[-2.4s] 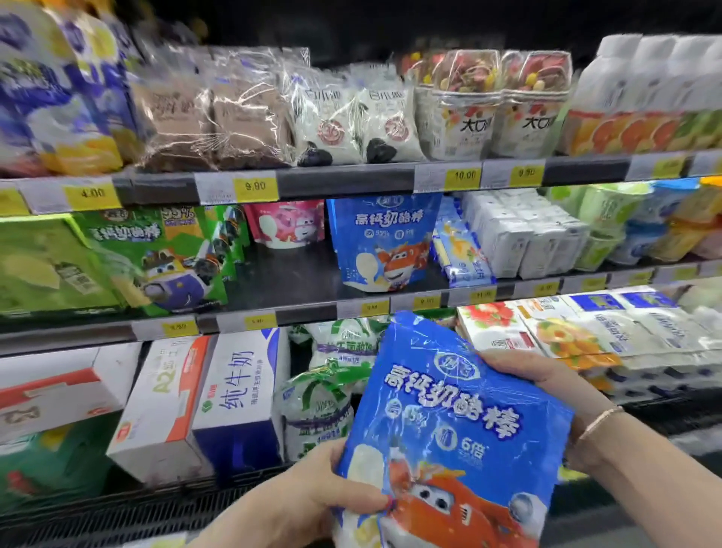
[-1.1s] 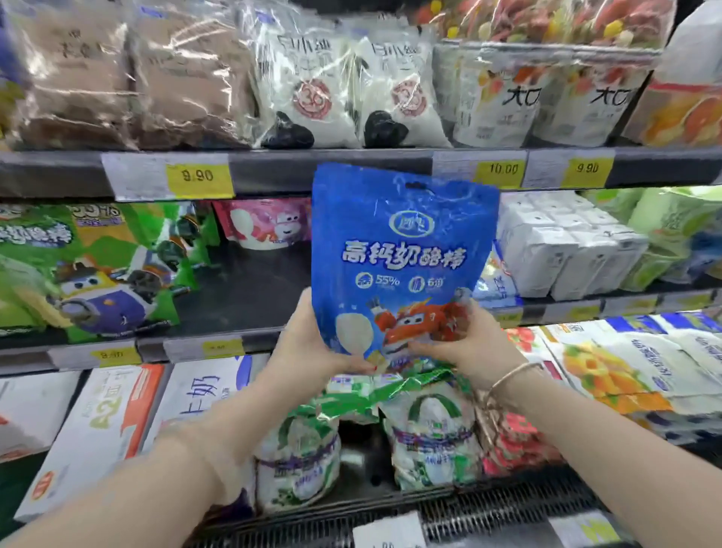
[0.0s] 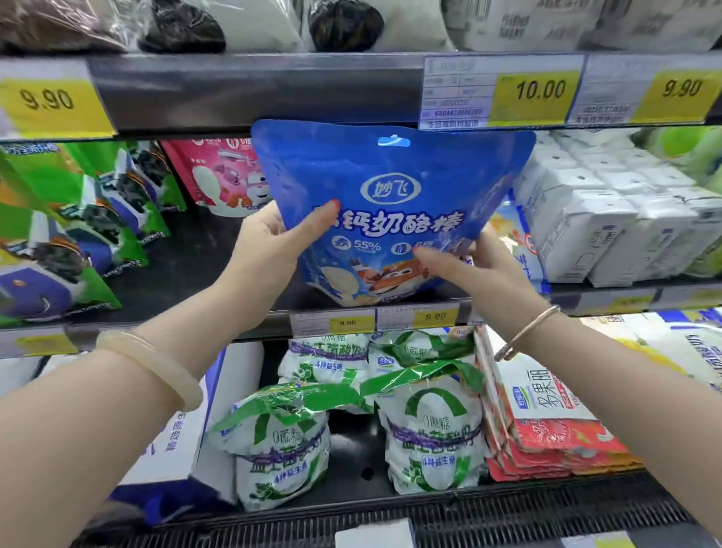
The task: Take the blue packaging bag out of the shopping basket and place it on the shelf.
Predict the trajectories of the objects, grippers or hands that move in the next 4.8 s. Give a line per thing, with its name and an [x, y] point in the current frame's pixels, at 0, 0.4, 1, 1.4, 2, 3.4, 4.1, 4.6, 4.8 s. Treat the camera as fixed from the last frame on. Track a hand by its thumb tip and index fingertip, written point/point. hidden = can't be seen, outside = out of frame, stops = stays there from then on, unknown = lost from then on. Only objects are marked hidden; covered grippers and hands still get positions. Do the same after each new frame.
blue cheese stick pouch: [386, 215] [375, 218] [373, 251] [373, 251] [373, 251] [373, 251] [373, 251] hidden hidden
blue cheese stick pouch: hidden hidden outside outside outside outside [321, 313] [385, 219] [389, 210]
left hand: [333, 212]/[338, 196] [336, 164]/[332, 193] [274, 268]/[245, 266] outside outside outside [299, 435]/[270, 370] [352, 291]/[331, 239] [356, 281]/[335, 235]
right hand: [408, 250]/[418, 216] [425, 158]/[448, 202] [483, 320]/[509, 325] outside outside outside [393, 364]/[373, 282] [387, 308]/[418, 228] [393, 289]/[421, 210]

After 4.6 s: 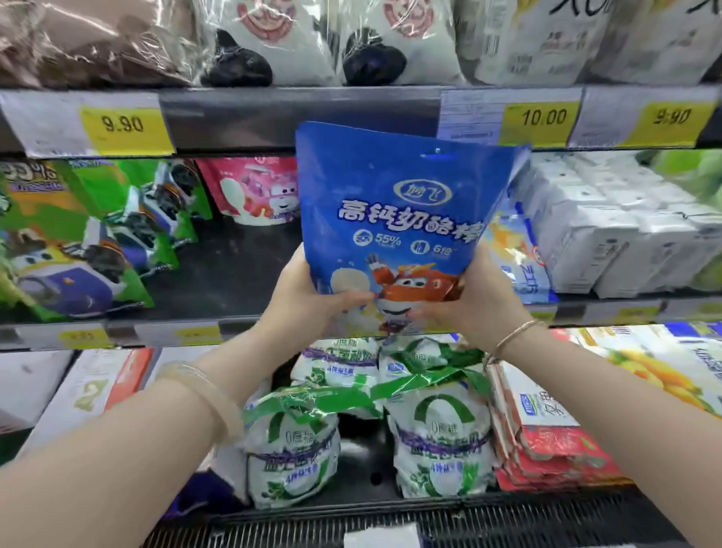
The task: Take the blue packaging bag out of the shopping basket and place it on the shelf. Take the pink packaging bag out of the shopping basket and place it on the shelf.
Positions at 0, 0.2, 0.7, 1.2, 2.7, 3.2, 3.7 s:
left hand: [370, 296]/[353, 248] [373, 287]/[355, 245] [378, 269]/[356, 249] [365, 301]/[341, 253] outside outside outside
right hand: [402, 313]/[432, 240] [407, 296]/[434, 224] [412, 278]/[432, 243] [422, 295]/[448, 249] outside outside outside

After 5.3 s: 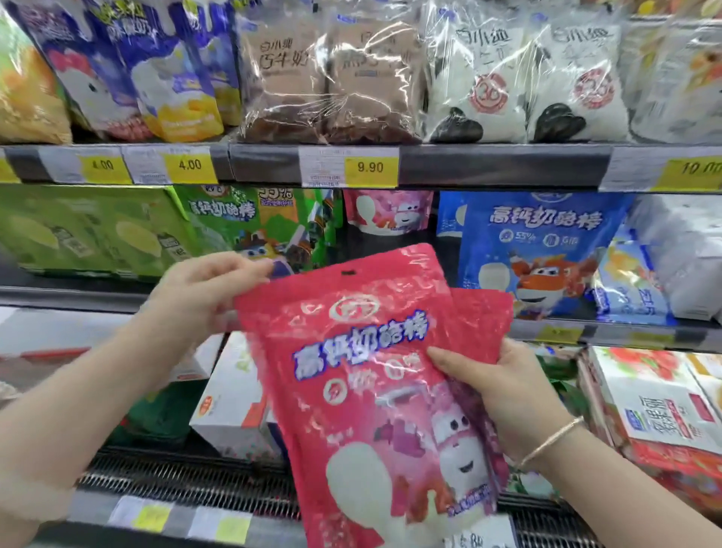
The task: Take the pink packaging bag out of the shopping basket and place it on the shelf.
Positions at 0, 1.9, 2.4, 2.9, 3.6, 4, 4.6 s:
pink cheese stick pouch: [483, 339] [392, 242] [393, 223] [392, 184] hidden hidden hidden
pink cheese stick pouch: [367, 401] hidden [298, 334] [380, 289] [400, 237] [392, 240] [400, 215]
right hand: [422, 361]/[422, 346] [390, 264]/[409, 248] [390, 247]/[425, 223] [437, 248]/[435, 251] [413, 276]/[433, 236] [410, 271]/[445, 261] [403, 248]/[420, 229]

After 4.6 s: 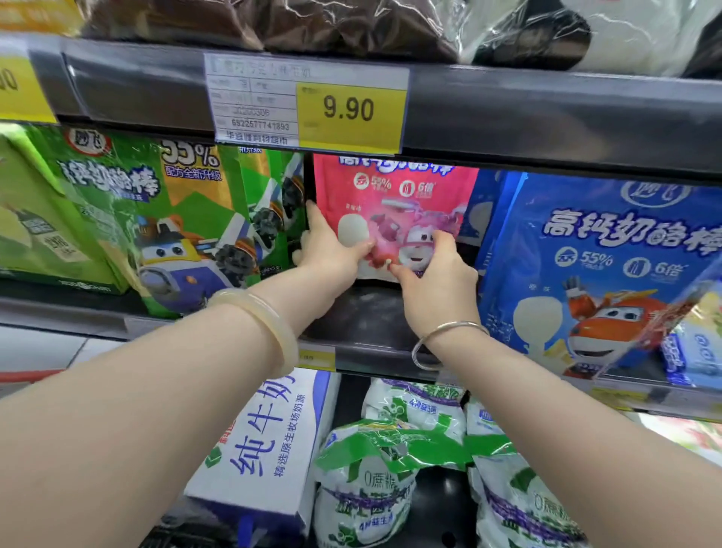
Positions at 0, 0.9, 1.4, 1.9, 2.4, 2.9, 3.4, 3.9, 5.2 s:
pink cheese stick pouch: [393, 209] [396, 193] stops
pink cheese stick pouch: hidden hidden outside outside outside outside outside hidden [142, 444]
left hand: [374, 235]/[311, 197] [354, 271]/[311, 222] outside outside outside outside outside unknown
right hand: [395, 255]/[420, 230] [385, 296]/[420, 267] outside outside outside outside outside unknown

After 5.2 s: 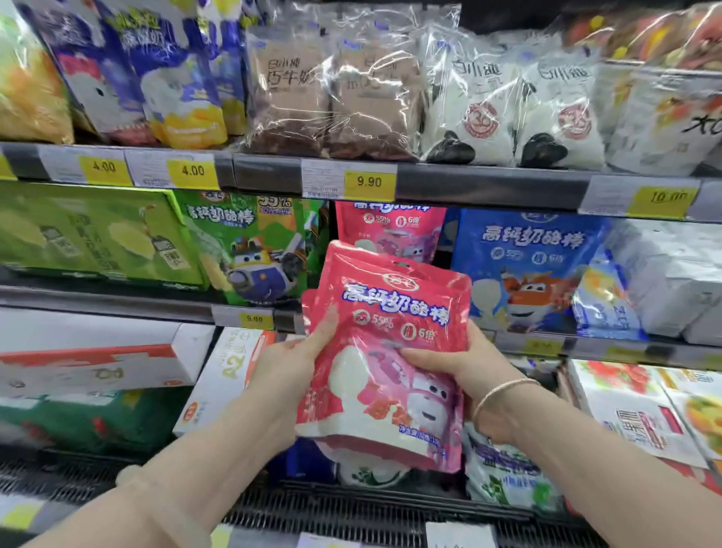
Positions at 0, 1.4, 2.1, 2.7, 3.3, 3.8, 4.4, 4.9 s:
pink cheese stick pouch: [389, 356] [385, 250] [379, 240] hidden hidden hidden hidden hidden
pink cheese stick pouch: [311, 311] [268, 383] [328, 349] [384, 283] [379, 259] [382, 261] [378, 256] [376, 255]
left hand: [345, 309]/[349, 347] [238, 383]/[256, 334] [285, 365]/[300, 326] [349, 297]/[351, 270] [351, 268]/[331, 245] [381, 301]/[325, 274] [383, 312]/[313, 272] [194, 273]/[192, 279]
right hand: [395, 361]/[409, 321] [393, 245]/[409, 230] [400, 276]/[416, 267] [385, 313]/[404, 297] [409, 288]/[419, 251] [397, 301]/[423, 276] [387, 314]/[426, 285] [314, 277]/[330, 269]

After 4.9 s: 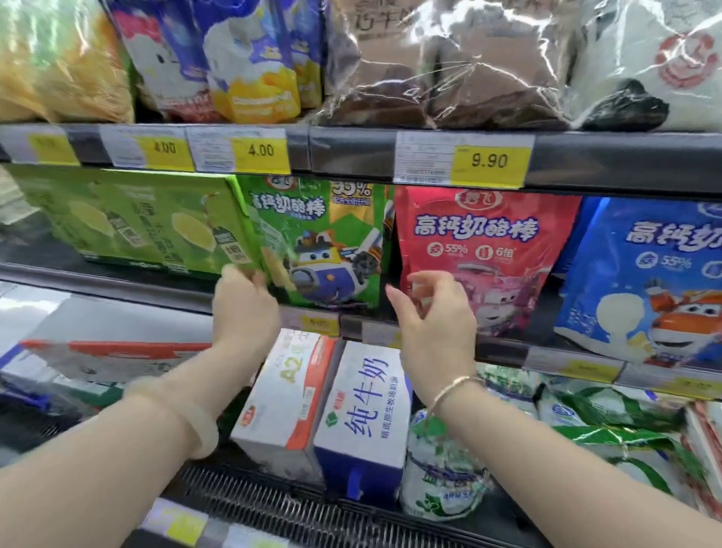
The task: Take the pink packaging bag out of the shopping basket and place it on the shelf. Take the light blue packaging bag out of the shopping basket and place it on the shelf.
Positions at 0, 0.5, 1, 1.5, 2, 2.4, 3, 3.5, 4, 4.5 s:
blue cheese stick pouch: [654, 280] [654, 280] [654, 280] [654, 280] [654, 280] [654, 280] [599, 280] [584, 271] [626, 229] [626, 229]
pink cheese stick pouch: [479, 260] [479, 260] [479, 260] [479, 260] [463, 258] stops
green cheese stick pouch: [318, 240] [314, 241] [310, 241] [304, 244] stops
left hand: [252, 270]/[250, 276] [257, 263]/[253, 262] [244, 251]/[248, 256] [388, 249]/[383, 230] [386, 242]/[398, 229] [402, 269]/[406, 262] [564, 273]/[573, 279] [561, 276]/[586, 296] [470, 359]/[460, 367] outside
right hand: [390, 281]/[409, 272] [379, 254]/[374, 264] [369, 256]/[365, 265] [550, 261]/[565, 253] [549, 244]/[532, 237] [699, 273]/outside outside outside outside outside

